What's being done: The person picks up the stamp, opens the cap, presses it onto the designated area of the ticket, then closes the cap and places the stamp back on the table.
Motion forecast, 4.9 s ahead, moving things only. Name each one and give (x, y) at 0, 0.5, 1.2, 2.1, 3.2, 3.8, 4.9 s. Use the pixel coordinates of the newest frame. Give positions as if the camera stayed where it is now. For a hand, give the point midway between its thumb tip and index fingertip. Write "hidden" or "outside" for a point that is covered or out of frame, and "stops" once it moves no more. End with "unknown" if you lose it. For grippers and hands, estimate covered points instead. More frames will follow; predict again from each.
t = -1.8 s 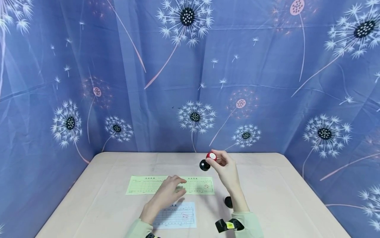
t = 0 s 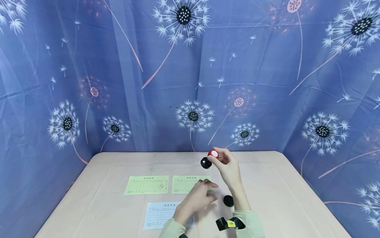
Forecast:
stamp with red handle and black base: (210, 159) (210, 158) (218, 156) (236, 154) (233, 154) (225, 154) (216, 156)
round black stamp cap: (229, 201) (229, 201) (229, 201) (230, 201) (223, 191) (210, 184) (200, 176)
left hand: (220, 192) (225, 194) (228, 200) (231, 201) (224, 191) (212, 184) (201, 177)
right hand: (213, 153) (213, 153) (222, 151) (242, 148) (239, 148) (230, 149) (222, 151)

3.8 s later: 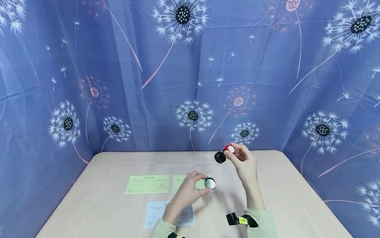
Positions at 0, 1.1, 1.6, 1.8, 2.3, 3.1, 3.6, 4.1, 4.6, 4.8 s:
stamp with red handle and black base: (224, 153) (216, 155) (213, 155) (212, 156) (209, 157) (205, 158) (204, 158) (202, 159) stops
round black stamp cap: (210, 183) (199, 175) (198, 174) (198, 172) (194, 169) (193, 168) stops
left hand: (212, 184) (201, 176) (200, 174) (199, 173) (196, 170) (195, 168) stops
right hand: (229, 148) (222, 150) (219, 150) (218, 150) (214, 151) (210, 152) (210, 152) (207, 154) stops

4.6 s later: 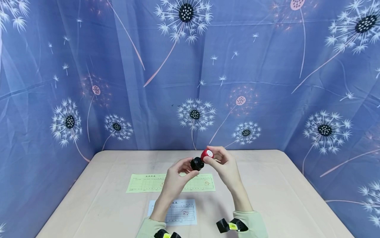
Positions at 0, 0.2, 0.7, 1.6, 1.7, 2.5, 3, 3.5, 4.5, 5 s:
round black stamp cap: (195, 165) (195, 164) (195, 163) (193, 163) (193, 163) (196, 163) (197, 164) (198, 166) (201, 169) (201, 170)

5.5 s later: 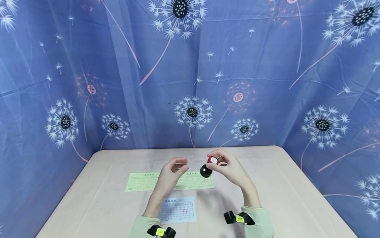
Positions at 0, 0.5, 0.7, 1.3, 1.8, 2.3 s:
stamp with red handle and black base: (209, 167) (211, 168) (211, 168) (219, 171) (220, 174) (219, 177)
round black stamp cap: (205, 173) (207, 176) (208, 176) (216, 178) (218, 181) (218, 184)
left hand: (190, 164) (181, 163) (182, 164) stops
right hand: (209, 161) (210, 164) (211, 164) (218, 167) (218, 171) (219, 173)

